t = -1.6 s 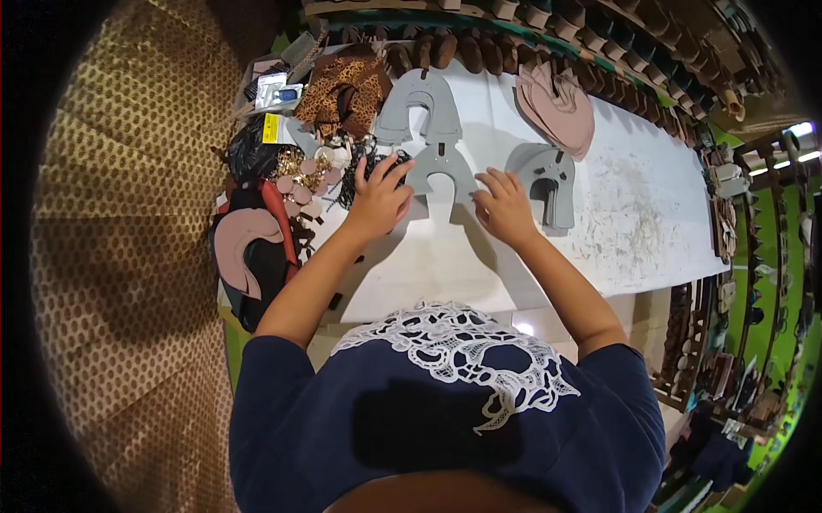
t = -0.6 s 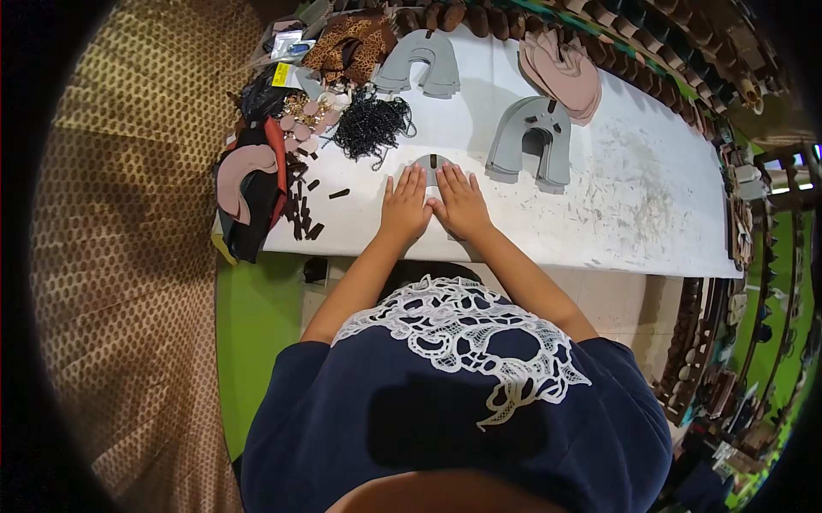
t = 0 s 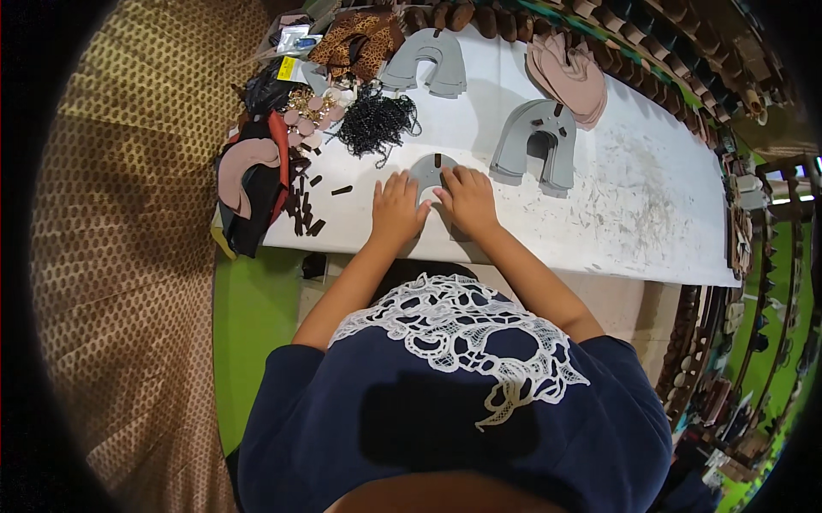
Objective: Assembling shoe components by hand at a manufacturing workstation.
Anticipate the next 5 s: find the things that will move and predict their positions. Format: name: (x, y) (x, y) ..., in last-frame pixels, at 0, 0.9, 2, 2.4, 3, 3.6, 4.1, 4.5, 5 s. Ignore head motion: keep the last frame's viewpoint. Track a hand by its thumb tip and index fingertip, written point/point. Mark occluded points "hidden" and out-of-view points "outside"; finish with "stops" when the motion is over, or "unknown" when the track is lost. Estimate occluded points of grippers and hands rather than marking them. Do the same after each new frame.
gray U-shaped shoe upper: (434, 173) (434, 173) (442, 182) (442, 183) (443, 183) (449, 187) (454, 199) (447, 194) (448, 194)
left hand: (427, 208)/(413, 181) (344, 199)/(340, 188) (421, 196)/(423, 183) (430, 188)/(427, 158) (435, 187)/(423, 181) (440, 196)/(440, 189) (449, 189)/(446, 185) (441, 184)/(445, 179) (442, 184)/(438, 184)
right hand: (436, 194)/(444, 172) (413, 177)/(422, 155) (452, 195)/(455, 193) (456, 190)/(460, 190) (450, 199)/(452, 187) (455, 206)/(459, 194) (463, 214)/(467, 205) (458, 211)/(461, 196) (458, 211)/(462, 197)

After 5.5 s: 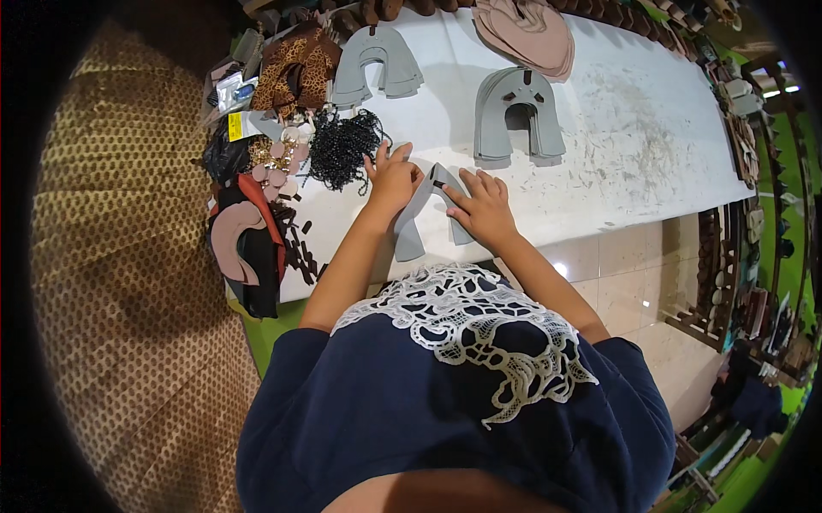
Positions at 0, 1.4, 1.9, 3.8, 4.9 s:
small dark brown strap loop: hidden hidden hidden (334, 246) (414, 194)
left hand: (420, 178)/(415, 179) (429, 203)/(421, 172) (426, 213)/(411, 183) (332, 255)/(328, 253) (410, 198)/(406, 196)
right hand: (450, 211)/(447, 189) (448, 210)/(445, 182) (452, 209)/(449, 188) (339, 240)/(336, 234) (441, 185)/(442, 179)

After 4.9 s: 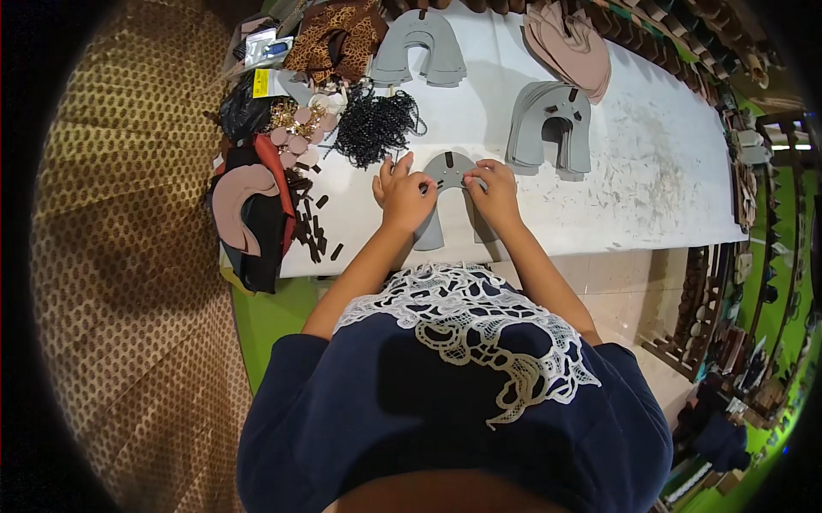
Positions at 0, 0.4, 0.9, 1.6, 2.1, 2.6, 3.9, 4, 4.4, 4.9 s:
left hand: (432, 188)/(428, 186) (431, 186)/(424, 184) (432, 184)/(427, 185) (433, 193)/(435, 184) (432, 200)/(438, 180) (443, 208)/(437, 183) unknown
right hand: (467, 181)/(468, 175) (466, 183)/(465, 175) (461, 174)/(461, 152) (445, 179)/(455, 166) (437, 176)/(452, 160) (438, 168)/(441, 162) (443, 164)/(445, 155) (447, 160)/(450, 150) (442, 165)/(439, 160) (440, 165)/(436, 154)

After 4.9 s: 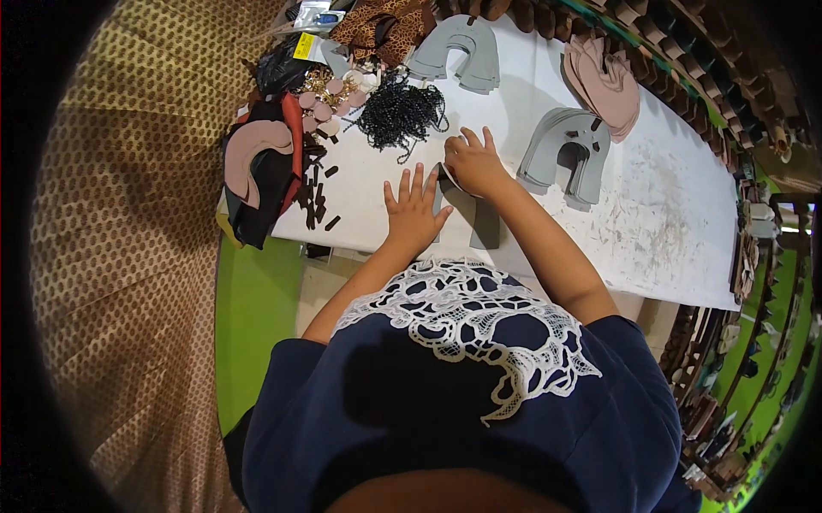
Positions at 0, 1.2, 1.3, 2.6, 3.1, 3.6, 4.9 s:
gray U-shaped shoe upper: (450, 180) (453, 174) (454, 175) (459, 176) (562, 180) (582, 133) (582, 133)
small dark brown strap loop: (472, 187) (472, 187) (472, 187) (472, 187) (573, 194) (598, 147) (598, 147)
small dark brown strap loop: hidden hidden hidden (439, 179) (538, 180) (574, 132) (574, 132)
left hand: (448, 208)/(433, 172) (447, 209)/(443, 180) (448, 209)/(443, 180) (428, 186)/(422, 179) (522, 178)/(512, 173) (550, 152)/(558, 118) (416, 69)/(416, 65)
right hand: (454, 166)/(453, 155) (444, 167)/(460, 166) (444, 178)/(464, 171) (486, 192)/(490, 190) (581, 204)/(587, 202) (589, 160)/(603, 148) (489, 90)/(483, 84)

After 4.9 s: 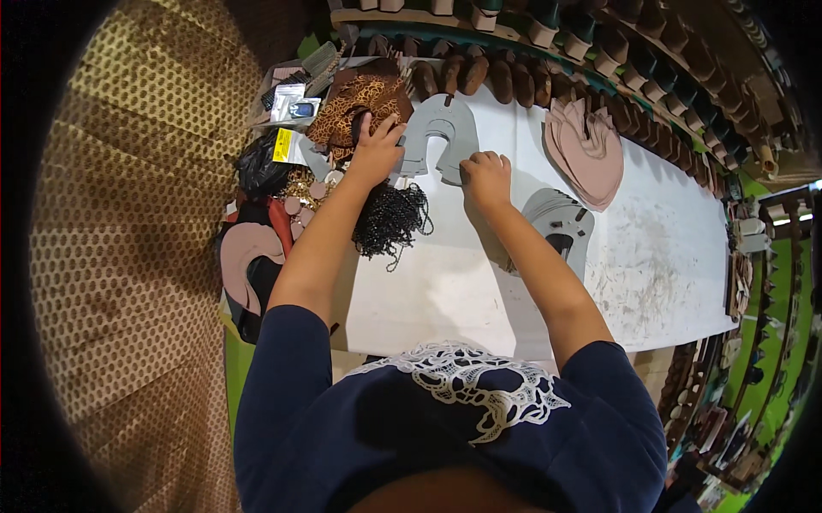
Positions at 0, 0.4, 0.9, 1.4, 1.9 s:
gray U-shaped shoe upper: (443, 114) (449, 115) (450, 222) (450, 262) (445, 255)
left hand: (398, 157)/(398, 153) (405, 148)/(406, 144) (406, 275)/(406, 271) (434, 310)/(432, 281) (439, 290)/(427, 257)
right hand: (473, 174)/(467, 168) (482, 166)/(481, 159) (490, 281)/(487, 273) (460, 310)/(463, 285) (444, 299)/(457, 265)

